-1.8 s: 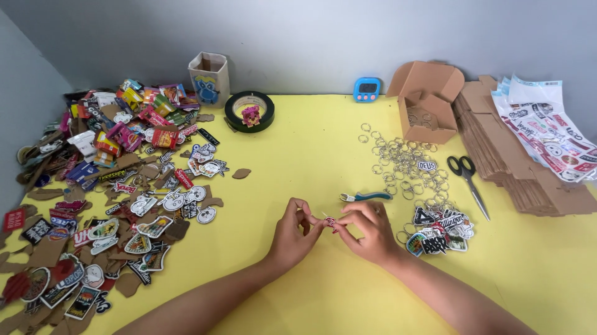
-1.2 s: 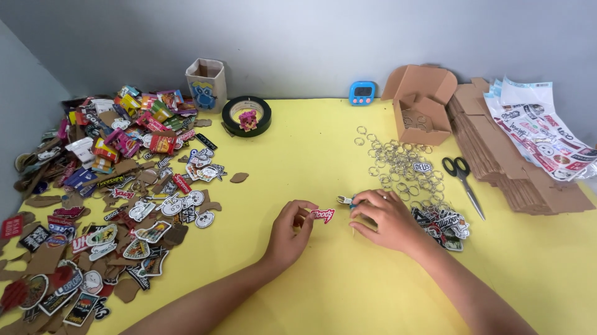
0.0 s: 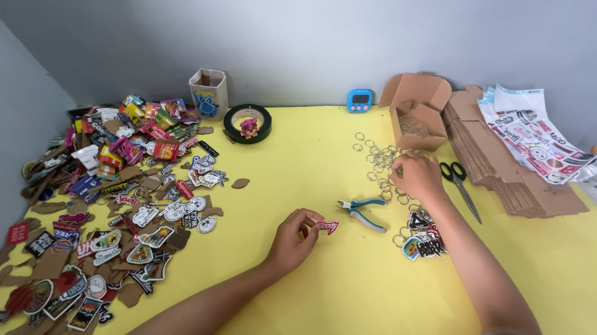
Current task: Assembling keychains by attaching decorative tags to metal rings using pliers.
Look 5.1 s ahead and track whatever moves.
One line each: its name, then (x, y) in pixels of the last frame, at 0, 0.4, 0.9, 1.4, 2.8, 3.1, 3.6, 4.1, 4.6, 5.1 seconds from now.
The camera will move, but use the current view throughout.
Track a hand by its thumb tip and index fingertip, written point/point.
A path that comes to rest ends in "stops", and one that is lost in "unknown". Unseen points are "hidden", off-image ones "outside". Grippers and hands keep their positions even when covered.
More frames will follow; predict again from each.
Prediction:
pink Bloods tag: (327, 226) (327, 226) (331, 238) stops
metal key ring with chain: hidden (410, 169) (371, 193) (346, 225) (341, 233) (324, 244) (324, 239) (325, 233) (325, 228) (326, 228)
blue-handled pliers: (358, 208) (358, 208) (358, 208) (358, 208) (358, 208) (358, 208) (357, 207) (375, 196) (352, 232) (353, 232)
left hand: (317, 228)/(320, 222) (316, 228)/(320, 222) (323, 239)/(325, 233) (336, 245)/(334, 236) (335, 242)/(332, 238) (334, 237)/(324, 225) (335, 237)/(323, 221) (333, 234)/(320, 220) stops
right hand: (394, 172)/(396, 172) (400, 173)/(403, 170) (376, 204)/(373, 197) (351, 230)/(351, 227) (341, 240)/(342, 231) (353, 222)/(348, 204) (356, 216)/(360, 196) (376, 206)/(362, 205) (354, 238)/(350, 224) (356, 238)/(352, 225)

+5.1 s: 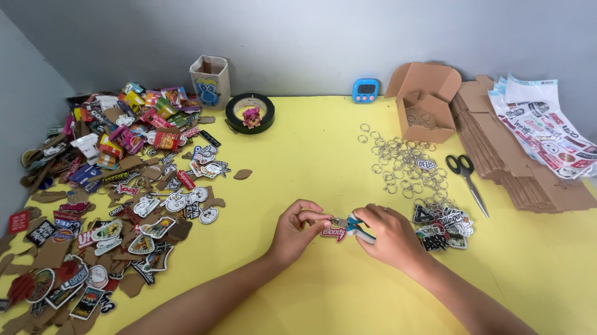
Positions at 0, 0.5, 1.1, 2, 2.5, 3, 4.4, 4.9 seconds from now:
metal key ring with chain: (328, 221) (327, 226) (313, 236) (318, 236) (322, 234) (320, 232) hidden hidden
blue-handled pliers: (355, 226) (353, 228) (349, 234) (364, 207) (365, 200) stops
left hand: (332, 224)/(321, 212) (327, 223)/(332, 229) (322, 237)/(320, 241) (331, 233)/(328, 242) (336, 232)/(338, 239) (336, 232)/(335, 236) (337, 232)/(333, 222) (336, 230)/(330, 221)
right hand: (358, 231)/(355, 219) (358, 231)/(353, 219) (353, 232)/(349, 224) (364, 214)/(366, 196) (359, 210)/(359, 189) (337, 235)/(334, 229) (341, 230)/(341, 225) (342, 230)/(339, 228)

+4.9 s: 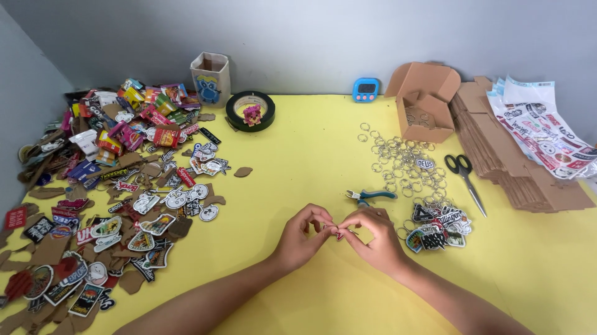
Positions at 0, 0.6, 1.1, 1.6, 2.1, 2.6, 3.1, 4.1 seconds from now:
metal key ring with chain: hidden (357, 221) hidden hidden hidden hidden hidden (339, 238)
left hand: (336, 229)/(330, 220) (324, 237)/(322, 222) (328, 232)/(326, 225) (332, 232)/(329, 224) (335, 236)/(331, 229) (335, 237)/(330, 233) stops

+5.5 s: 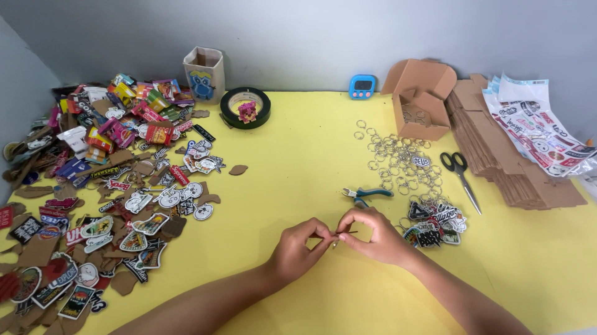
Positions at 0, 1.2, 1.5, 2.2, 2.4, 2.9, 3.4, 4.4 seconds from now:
pink Bloods tag: (337, 235) (338, 233) (338, 232) (337, 230) (337, 231) (341, 236) (341, 238) (340, 252)
blue-handled pliers: (362, 196) (362, 196) (362, 196) (362, 196) (362, 196) (362, 196) (360, 197) (359, 231)
left hand: (333, 238)/(330, 240) (333, 238)/(328, 235) (331, 234)/(326, 232) (336, 236)/(330, 228) (335, 234)/(334, 229) (334, 229)/(333, 228) (333, 230)/(335, 228) (334, 242)/(337, 238)
right hand: (338, 234)/(340, 235) (341, 232)/(341, 231) (342, 230)/(338, 222) (338, 228)/(339, 229) (337, 228)/(340, 231) (343, 227)/(339, 228) (359, 213)/(368, 189) (359, 230)/(352, 225)

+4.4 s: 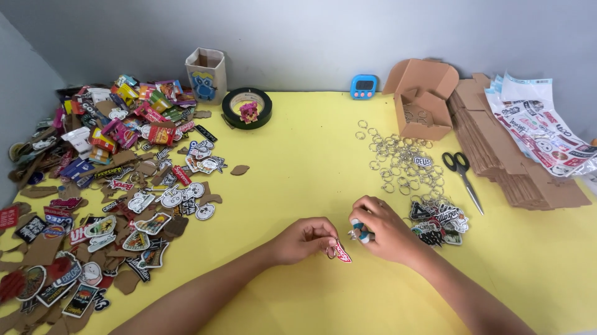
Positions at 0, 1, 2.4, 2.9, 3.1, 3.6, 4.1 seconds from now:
pink Bloods tag: (341, 252) (342, 260) (345, 245) (346, 248) (346, 249) (346, 252) (327, 210)
metal key ring with chain: (330, 252) (329, 259) (331, 251) (330, 252) (330, 252) (330, 254) (318, 220)
left hand: (335, 242)/(338, 238) (335, 249)/(338, 246) (336, 244)/(334, 241) (337, 246)/(337, 242) (337, 246)/(338, 243) (337, 248)/(338, 244) (317, 210)/(316, 209)
right hand: (360, 230)/(353, 226) (360, 234)/(349, 229) (355, 235)/(351, 230) (359, 234)/(350, 232) (361, 232)/(352, 232) (363, 233)/(356, 234) (351, 232)/(347, 209)

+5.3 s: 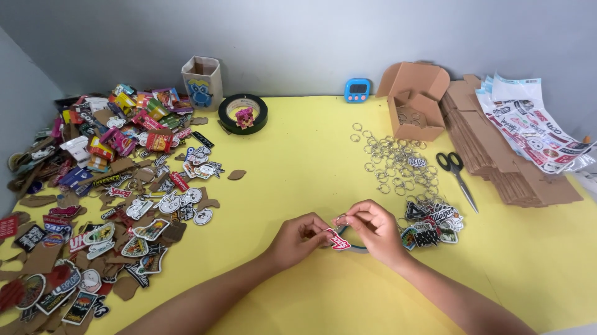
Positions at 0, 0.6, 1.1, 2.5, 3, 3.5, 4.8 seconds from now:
pink Bloods tag: (338, 241) (383, 221) (428, 228) stops
metal key ring with chain: (341, 221) (378, 201) hidden hidden hidden hidden hidden
red rectangular tag: (178, 181) (178, 181) (178, 181) (171, 179) (155, 181) (138, 184) hidden
left hand: (332, 237)/(330, 232) (332, 237)/(330, 237) (326, 232)/(324, 235) (170, 178)/(170, 173) (150, 181)/(157, 176) (127, 179)/(139, 179) (170, 162)/(177, 160)
right hand: (345, 219)/(345, 214) (381, 198)/(377, 189) (423, 201)/(416, 199) (321, 287)/(318, 291) (321, 286)/(318, 290) (320, 285)/(317, 290) (326, 287)/(321, 291)

